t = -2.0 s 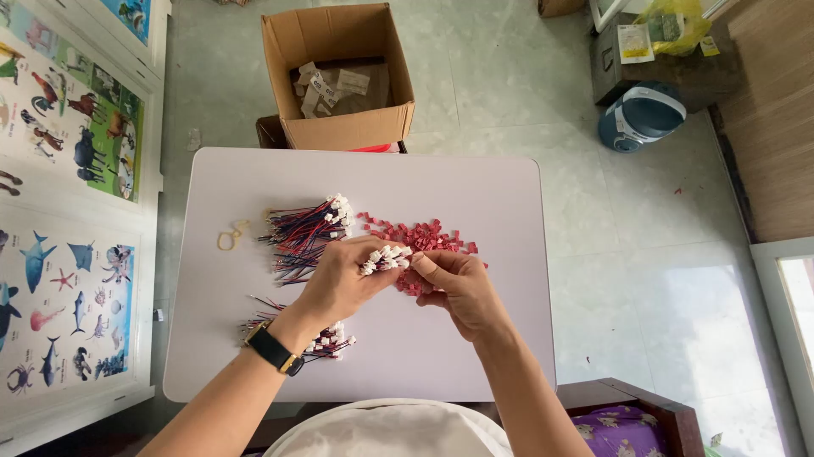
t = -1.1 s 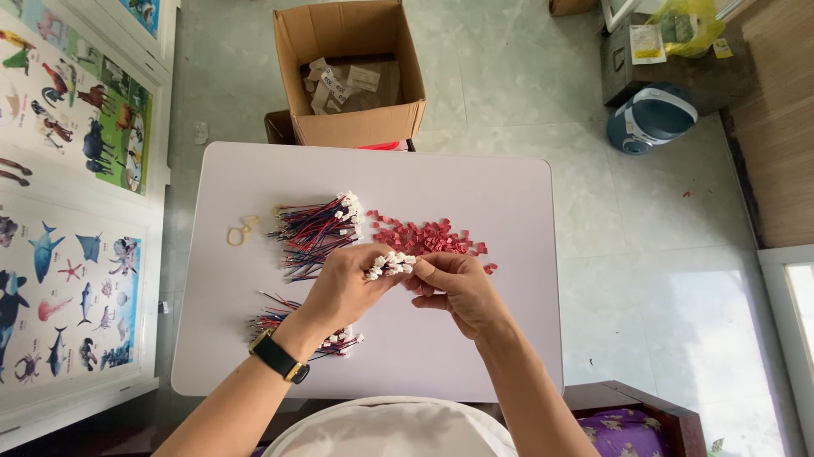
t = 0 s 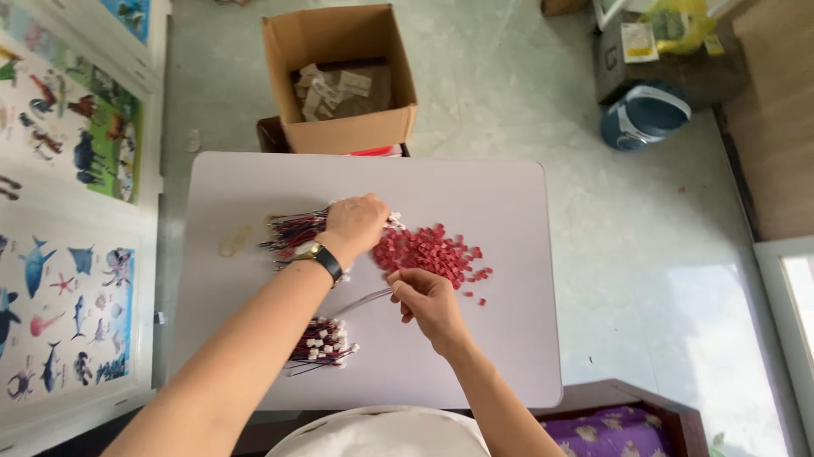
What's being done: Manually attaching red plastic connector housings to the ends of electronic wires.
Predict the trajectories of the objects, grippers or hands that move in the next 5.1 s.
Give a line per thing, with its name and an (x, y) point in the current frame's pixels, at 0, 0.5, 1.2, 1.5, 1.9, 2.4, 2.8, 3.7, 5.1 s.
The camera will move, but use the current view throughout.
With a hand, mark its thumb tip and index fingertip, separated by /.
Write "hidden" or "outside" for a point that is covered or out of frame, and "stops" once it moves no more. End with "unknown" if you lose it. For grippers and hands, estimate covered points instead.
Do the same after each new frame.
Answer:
bundle of wires with white connectors: (392, 222) (385, 238) (386, 247) (382, 258) (371, 267) (329, 224) (398, 218) (385, 251) (424, 194)
wire with white connector: (365, 300) (385, 269) hidden hidden hidden hidden hidden hidden hidden
wire with white connector: hidden hidden hidden hidden hidden (330, 271) (378, 282) (401, 267) hidden
left hand: (371, 222)/(371, 224) (400, 253)/(379, 263) (413, 261)/(381, 276) (407, 274)/(380, 282) (382, 277)/(375, 278) (347, 238)/(336, 237) (386, 226)/(381, 220) (407, 264)/(390, 272) (421, 211)/(415, 199)
right hand: (393, 290)/(389, 282) (407, 257)/(404, 259) (416, 261)/(424, 244) (409, 262)/(401, 269) (397, 262)/(390, 269) (350, 287)/(356, 280) (404, 280)/(400, 273) (411, 262)/(412, 258) (369, 305)/(372, 302)

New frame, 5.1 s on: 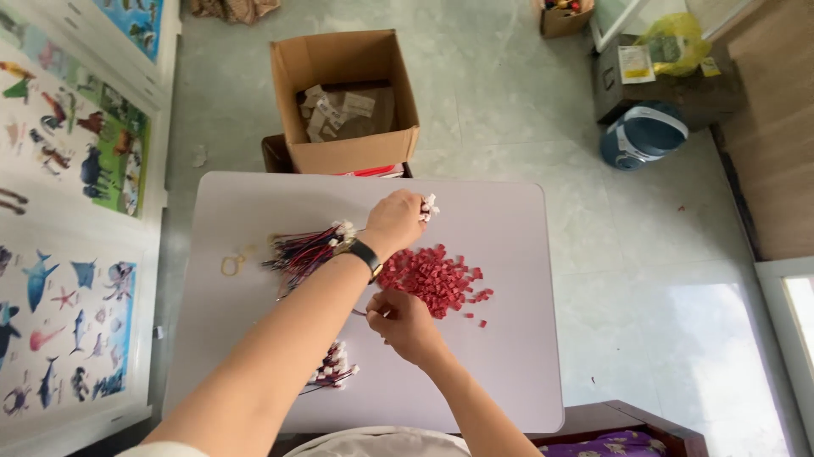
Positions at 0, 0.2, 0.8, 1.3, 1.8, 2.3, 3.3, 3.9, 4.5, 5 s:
bundle of wires with white connectors: (426, 208) (442, 213) (392, 252) (383, 255) (391, 268) (387, 276) (276, 261) (391, 256) (401, 256) (395, 266)
wire with white connector: (360, 312) (384, 327) (384, 301) (394, 288) (409, 282) hidden hidden hidden hidden hidden
wire with white connector: hidden hidden hidden hidden hidden hidden (329, 231) (477, 266) (391, 301) hidden
left hand: (423, 225)/(417, 213) (425, 218)/(424, 215) (412, 270)/(401, 274) (407, 265)/(384, 282) (409, 277)/(398, 281) (413, 287)/(398, 292) (310, 269)/(303, 296) (382, 264)/(376, 259) (428, 267)/(398, 288) (418, 276)/(385, 294)
right hand: (370, 320)/(373, 317) (409, 304)/(405, 298) (417, 270)/(411, 272) (415, 283)/(418, 279) (416, 283)/(417, 277) (415, 280)/(408, 285) (337, 226)/(332, 212) (504, 251)/(501, 252) (430, 265)/(426, 264) (423, 270)/(418, 271)

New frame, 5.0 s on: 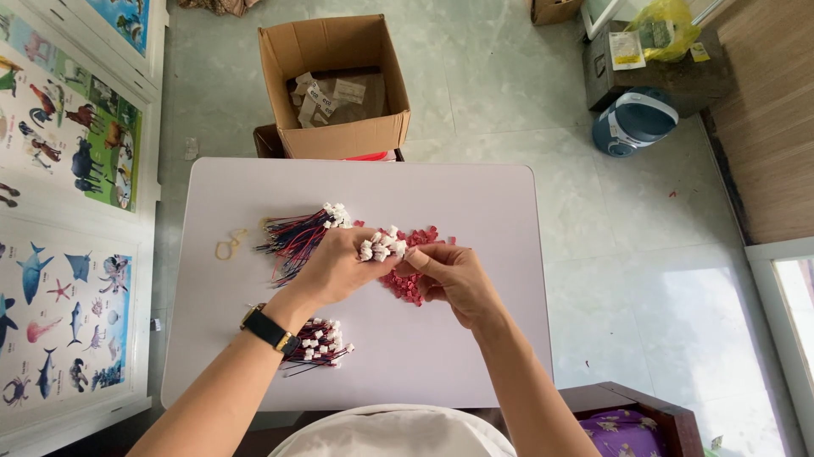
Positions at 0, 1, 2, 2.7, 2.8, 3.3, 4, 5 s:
bundle of wires with white connectors: (382, 246) (239, 238) (343, 234) (409, 224) (412, 223) (410, 239) (400, 244) (321, 251)
wire with white connector: hidden (316, 220) (460, 256) (456, 286) (468, 277) (425, 258) hidden hidden
left hand: (405, 255)/(372, 274) (274, 237)/(281, 258) (346, 247)/(340, 249) (403, 233)/(396, 233) (404, 230)/(395, 234) (430, 250)/(415, 260) (418, 263)/(408, 262) (338, 262)/(334, 283)
right hand: (411, 253)/(407, 254) (322, 215)/(321, 209) (502, 254)/(498, 247) (495, 269)/(488, 260) (490, 265)/(483, 259) (432, 252)/(426, 252) (421, 258)/(417, 261) (391, 225)/(384, 213)

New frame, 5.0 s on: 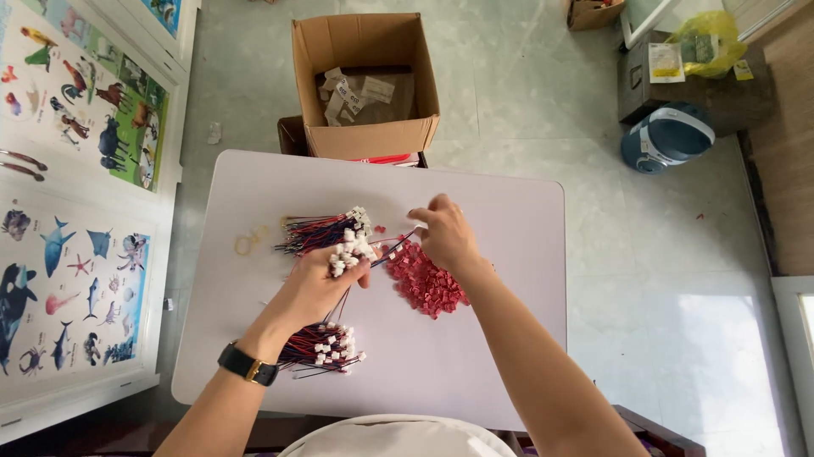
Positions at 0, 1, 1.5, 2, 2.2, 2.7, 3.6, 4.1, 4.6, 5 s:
bundle of wires with white connectors: (351, 253) (431, 230) (414, 250) (413, 258) (408, 261) (350, 265) (409, 262) (411, 256) (421, 262) (418, 262)
wire with white connector: (396, 248) (404, 279) (432, 264) hidden hidden hidden hidden hidden hidden hidden
wire with white connector: hidden hidden hidden hidden hidden hidden (477, 249) (407, 306) (439, 273) hidden
left hand: (367, 265)/(361, 286) (443, 243)/(426, 249) (432, 269)/(416, 278) (434, 272)/(407, 289) (425, 274)/(411, 287) (366, 280)/(356, 291) (401, 271)/(398, 265) (426, 276)/(421, 283) (435, 274)/(427, 285) (432, 281)/(416, 288)
right hand: (418, 229)/(411, 217) (449, 251)/(436, 258) (440, 264)/(433, 263) (435, 267)/(428, 271) (432, 269)/(426, 273) (377, 258)/(381, 259) (506, 233)/(500, 235) (430, 276)/(425, 279) (444, 264)/(439, 264) (442, 276)/(444, 257)

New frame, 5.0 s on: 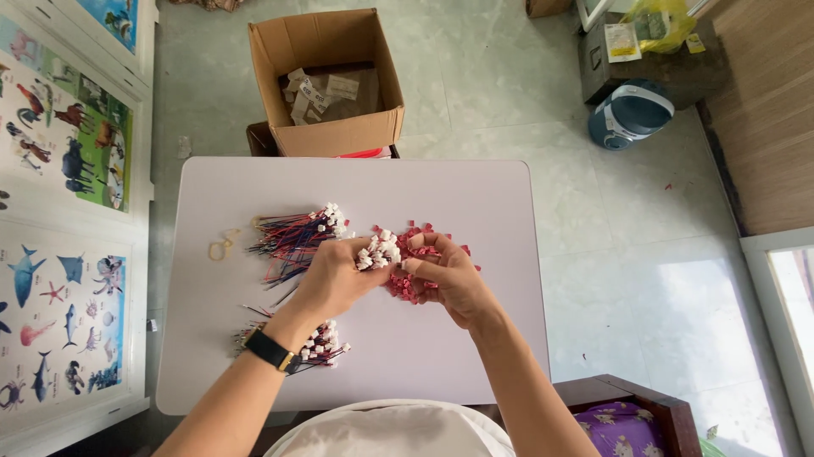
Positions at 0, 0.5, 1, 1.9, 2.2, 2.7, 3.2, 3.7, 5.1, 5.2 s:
bundle of wires with white connectors: (379, 251) (377, 251) (351, 267) (361, 256) (376, 260) (371, 243) (392, 250) (380, 254) stops
wire with white connector: hidden hidden hidden (326, 207) (351, 184) (413, 258) (416, 271) hidden hidden hidden
wire with white connector: hidden hidden hidden hidden hidden hidden hidden hidden (384, 199) (423, 217)
left hand: (395, 268)/(380, 277) (396, 260)/(380, 279) (367, 280)/(358, 291) (352, 263)/(348, 267) (359, 269)/(363, 257) (390, 258)/(385, 266) (415, 265)/(390, 281) (406, 274)/(388, 288) (365, 271)/(364, 265) (368, 266)/(366, 259)
right hand: (407, 263)/(409, 245) (402, 259)/(397, 263) (384, 271)/(378, 274) (337, 214)/(334, 201) (393, 193)/(385, 189) (432, 253)/(429, 253) (419, 266)/(412, 267) (411, 264)/(405, 271) (414, 186)/(411, 184) (454, 203)/(451, 204)

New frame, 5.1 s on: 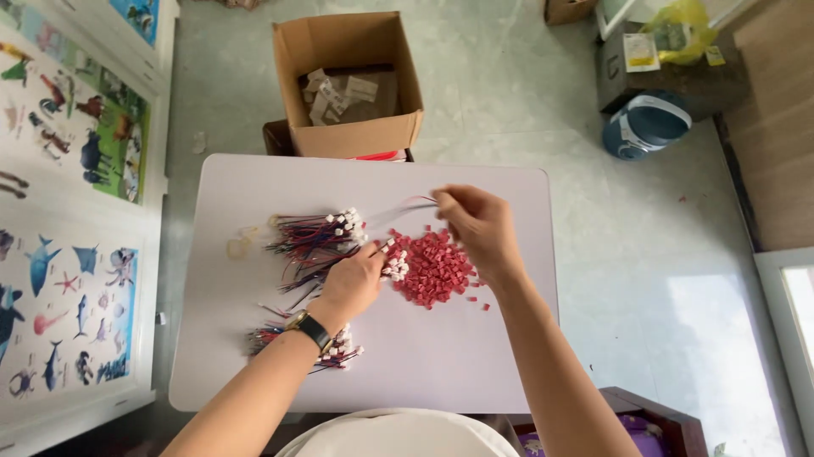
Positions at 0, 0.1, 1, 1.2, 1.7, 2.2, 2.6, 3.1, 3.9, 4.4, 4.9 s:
bundle of wires with white connectors: (394, 265) (392, 260) (391, 244) (417, 256) (416, 257) (409, 265) (406, 265) (379, 272) (347, 271) (367, 236) (407, 254)
wire with white connector: (407, 206) (445, 226) (407, 301) (398, 304) (434, 278) hidden hidden hidden hidden hidden hidden
wire with white connector: hidden hidden hidden hidden hidden hidden hidden hidden (299, 219) (434, 255) (428, 269)
left hand: (379, 275)/(378, 269) (382, 271)/(381, 264) (411, 268)/(399, 271) (430, 273)/(415, 280) (431, 279)/(418, 289) (429, 284)/(412, 296) (430, 283)/(407, 291) (405, 288)/(375, 305) (343, 282)/(343, 290) (384, 248)/(368, 260) (430, 273)/(416, 284)
right hand: (438, 195)/(434, 191) (477, 213)/(474, 213) (436, 272)/(430, 279) (433, 271)/(429, 284) (437, 277)/(437, 262) (434, 271)/(427, 280) (425, 271)/(421, 281) (412, 274)/(409, 283) (323, 221)/(323, 212) (457, 232)/(455, 235) (434, 264)/(426, 268)

